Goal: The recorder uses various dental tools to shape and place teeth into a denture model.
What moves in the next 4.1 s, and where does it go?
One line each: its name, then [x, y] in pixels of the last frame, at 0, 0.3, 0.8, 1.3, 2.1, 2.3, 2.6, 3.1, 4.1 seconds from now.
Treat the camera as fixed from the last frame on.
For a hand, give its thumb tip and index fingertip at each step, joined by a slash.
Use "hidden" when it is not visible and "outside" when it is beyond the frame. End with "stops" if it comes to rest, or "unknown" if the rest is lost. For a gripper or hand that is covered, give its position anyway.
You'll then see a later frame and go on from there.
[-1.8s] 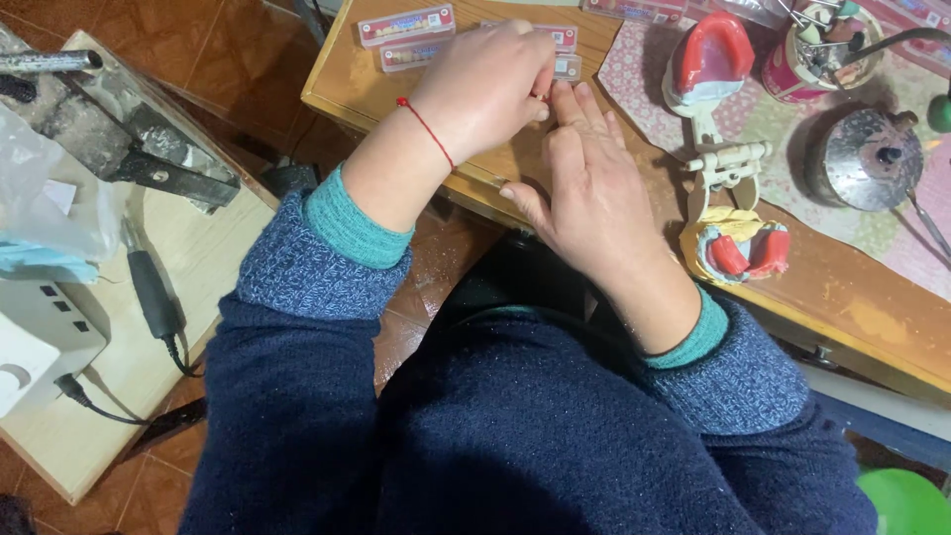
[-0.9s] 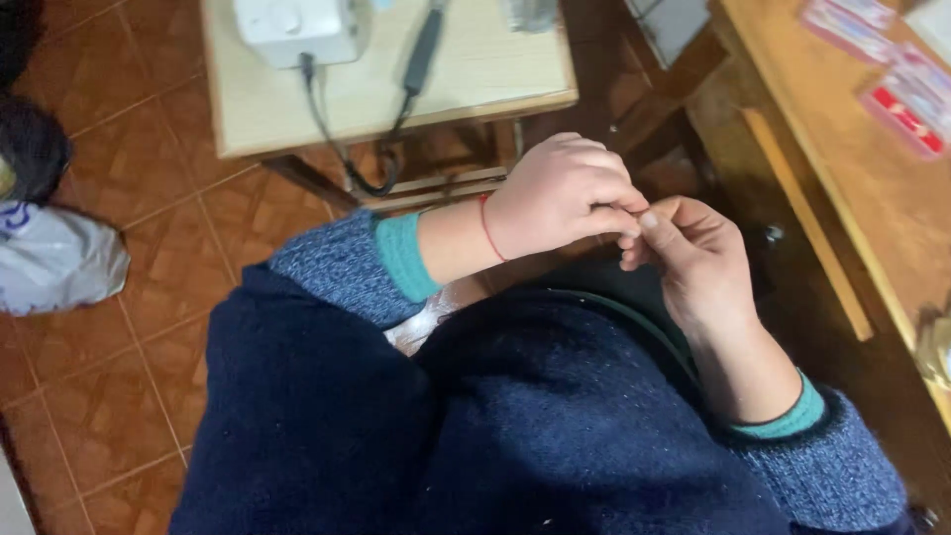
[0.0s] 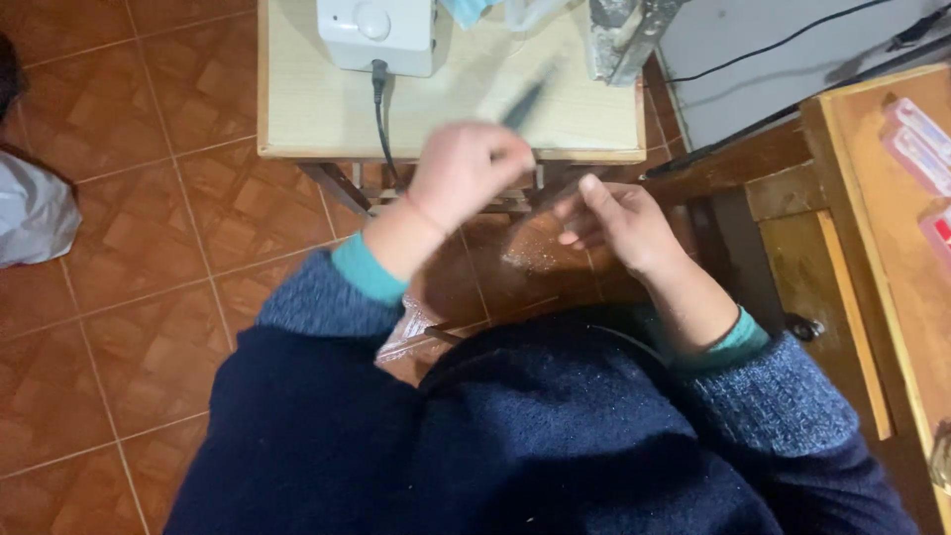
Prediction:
black rotary handpiece with pink bur: [519, 111] [637, 208] [676, 196] [648, 229] [667, 229] [666, 226] [669, 228] [662, 248] [661, 248]
small artificial tooth: hidden hidden hidden hidden [624, 221] [629, 222] [642, 217] [657, 238] [658, 242]
left hand: [529, 154]/[528, 155] [564, 253]/[564, 242] [442, 77]/[436, 77] [597, 210]/[591, 201] [629, 227]/[621, 215] [629, 219]/[621, 211] [640, 218]/[634, 206] [655, 245]/[653, 231] [656, 249]/[650, 236]
right hand: [588, 179]/[564, 209] [614, 191]/[602, 197] [671, 174]/[669, 173] [615, 203]/[597, 220] [627, 216]/[631, 237] [644, 207]/[633, 229] [641, 236]/[646, 230] [621, 252]/[640, 252] [624, 256]/[648, 251]

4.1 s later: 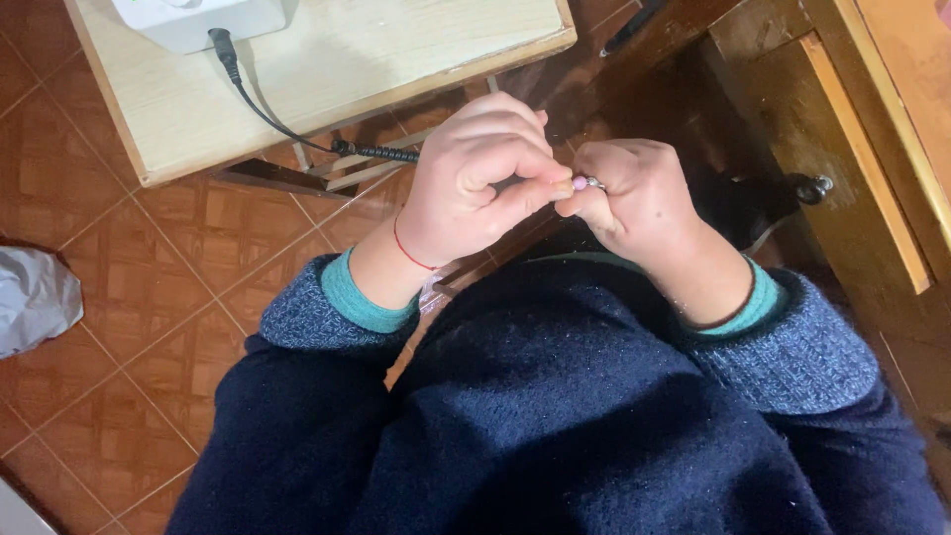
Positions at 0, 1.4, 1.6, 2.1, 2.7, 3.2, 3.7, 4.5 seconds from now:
black rotary handpiece with pink bur: [593, 183] [585, 187] [587, 191] [591, 192] [586, 193] [582, 194] [586, 192] [642, 174]
small artificial tooth: [569, 184] [564, 187] [563, 190] [565, 195] [560, 200] [556, 198] [566, 197] [567, 173]
left hand: [571, 192]/[557, 179] [564, 192]/[547, 183] [564, 196]/[547, 183] [563, 199]/[551, 192] [561, 209]/[548, 196] [557, 204]/[541, 195] [564, 205]/[552, 195] [562, 185]/[556, 176]
right hand: [551, 204]/[587, 187] [548, 196]/[563, 195] [548, 195]/[566, 193] [543, 211]/[584, 197] [537, 217]/[574, 200] [535, 205]/[575, 202] [546, 212]/[561, 207] [590, 178]/[586, 177]

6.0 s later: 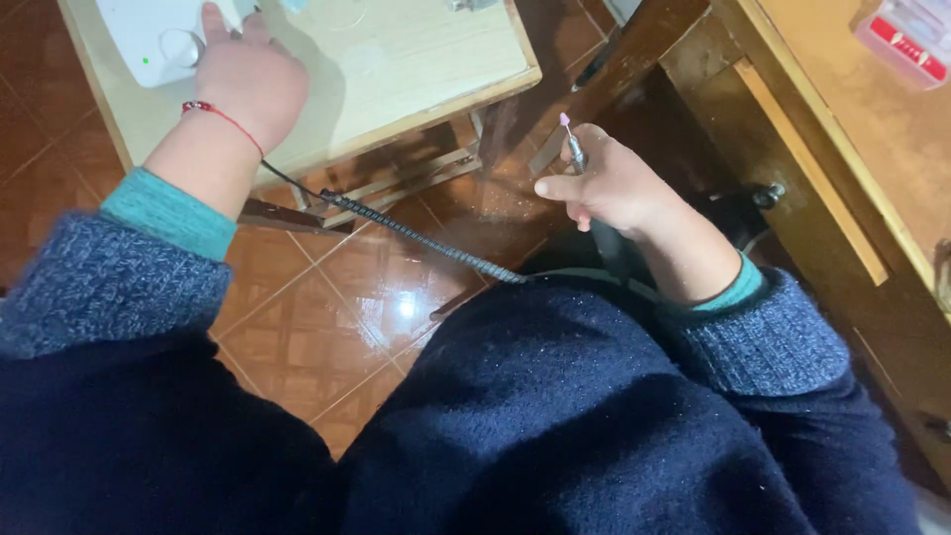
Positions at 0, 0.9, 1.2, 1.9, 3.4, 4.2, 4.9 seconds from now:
black rotary handpiece with pink bur: [591, 201] [364, 66] [344, 35] stops
small artificial tooth: hidden [581, 97] hidden hidden [894, 175] stops
left hand: [279, 80]/[271, 81] [387, 125]/[376, 123] [364, 94]/[358, 91] [491, 104]/[467, 124] [883, 98]/[835, 99] [913, 386]/outside [885, 371]/outside
right hand: [538, 187]/[562, 165] [555, 154]/[587, 52] [567, 131]/[595, 37] [652, 244]/[668, 138] outside outside outside

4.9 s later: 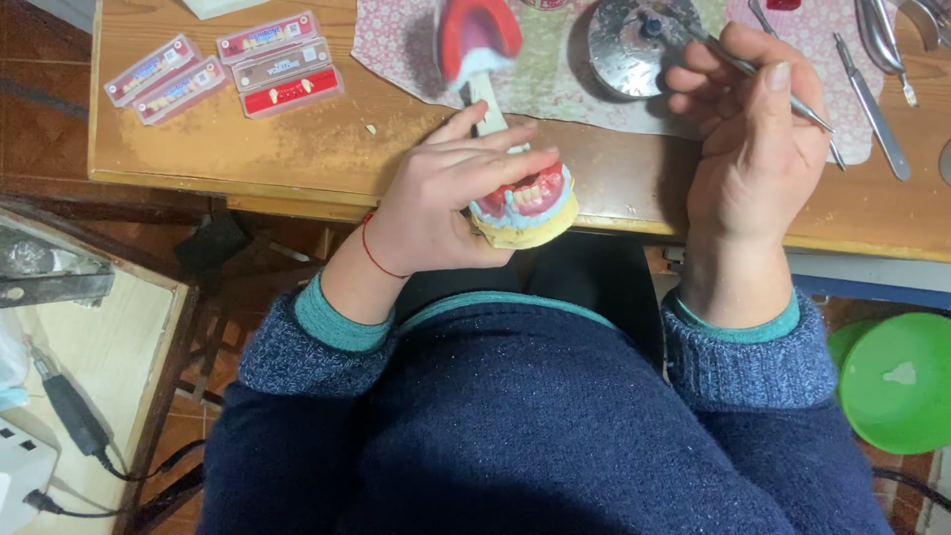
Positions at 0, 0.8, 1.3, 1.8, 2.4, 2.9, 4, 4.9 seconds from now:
metal wax carver: [761, 79] [749, 80] [757, 80] [757, 80] [627, 252] [601, 268] [869, 16] [833, 13]
right hand: [781, 74]/[738, 51] [777, 78]/[752, 75] [783, 81]/[756, 80] [786, 82]/[760, 76] [600, 238]/[640, 238] [565, 238]/[606, 251] outside outside/[803, 9]

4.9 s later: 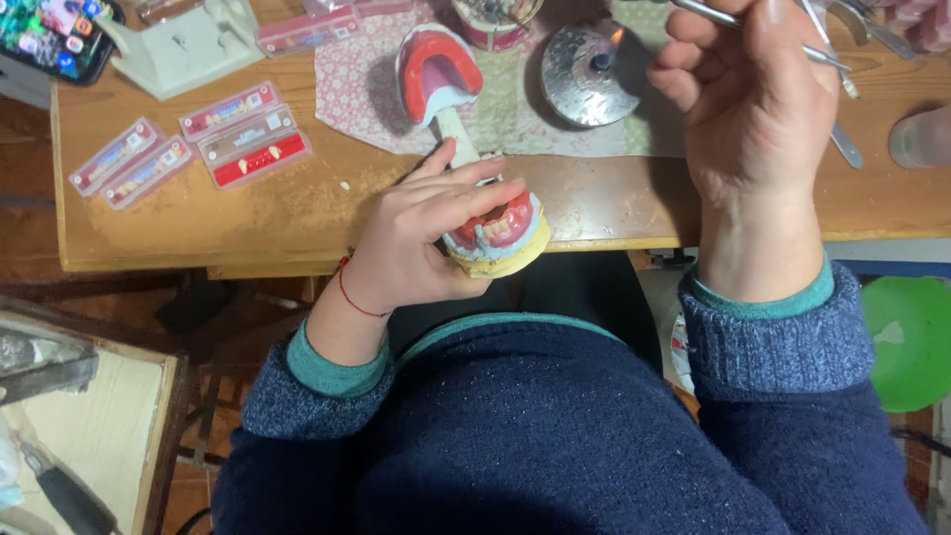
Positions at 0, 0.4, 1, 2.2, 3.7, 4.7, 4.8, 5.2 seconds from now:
denture model on hinged articulator: [478, 186] [479, 193] [478, 191] [477, 189] [488, 182] [506, 192] [518, 215] [531, 210]
metal wax carver: [758, 30] [633, 252] [595, 282] [605, 285] hidden hidden hidden hidden
left hand: [484, 270]/[518, 190] [496, 260]/[524, 192] [490, 265]/[523, 191] [489, 261]/[522, 193] [496, 265]/[530, 188] [520, 255]/[542, 187] [521, 254]/[547, 183] [536, 252]/[555, 190]
right hand: [781, 15]/[730, 28] [650, 244]/[612, 238] [588, 288]/[576, 264] [601, 292]/[587, 267] [856, 14]/outside [442, 132]/[429, 120] [384, 177]/[361, 163] [384, 163]/[378, 145]

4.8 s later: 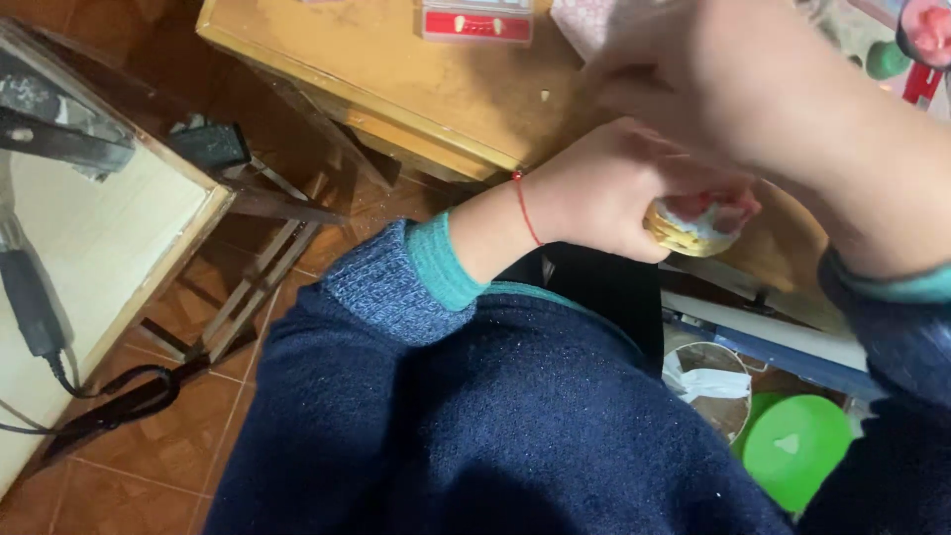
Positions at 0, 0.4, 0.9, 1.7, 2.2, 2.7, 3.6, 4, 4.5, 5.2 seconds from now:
denture model on hinged articulator: [701, 205] [709, 206] [715, 210] [702, 181] [706, 188] stops
small artificial tooth: [544, 95] hidden hidden [770, 214] [780, 219] [785, 223] [794, 222] [792, 223] [796, 225] [780, 224]
left hand: [680, 243]/[756, 186] [685, 247]/[757, 196] [681, 250]/[762, 187] [675, 241]/[718, 196] [679, 234]/[713, 200] [679, 236]/[734, 193] [683, 241]/[739, 196] stops
right hand: [615, 109]/[598, 85] [565, 97]/[562, 78] [576, 91]/[572, 77] [775, 217]/[755, 206] [773, 234]/[769, 207] [785, 228]/[769, 209] [783, 229]/[771, 217] [779, 229]/[770, 221] [781, 232]/[769, 216] [773, 220]/[783, 226]

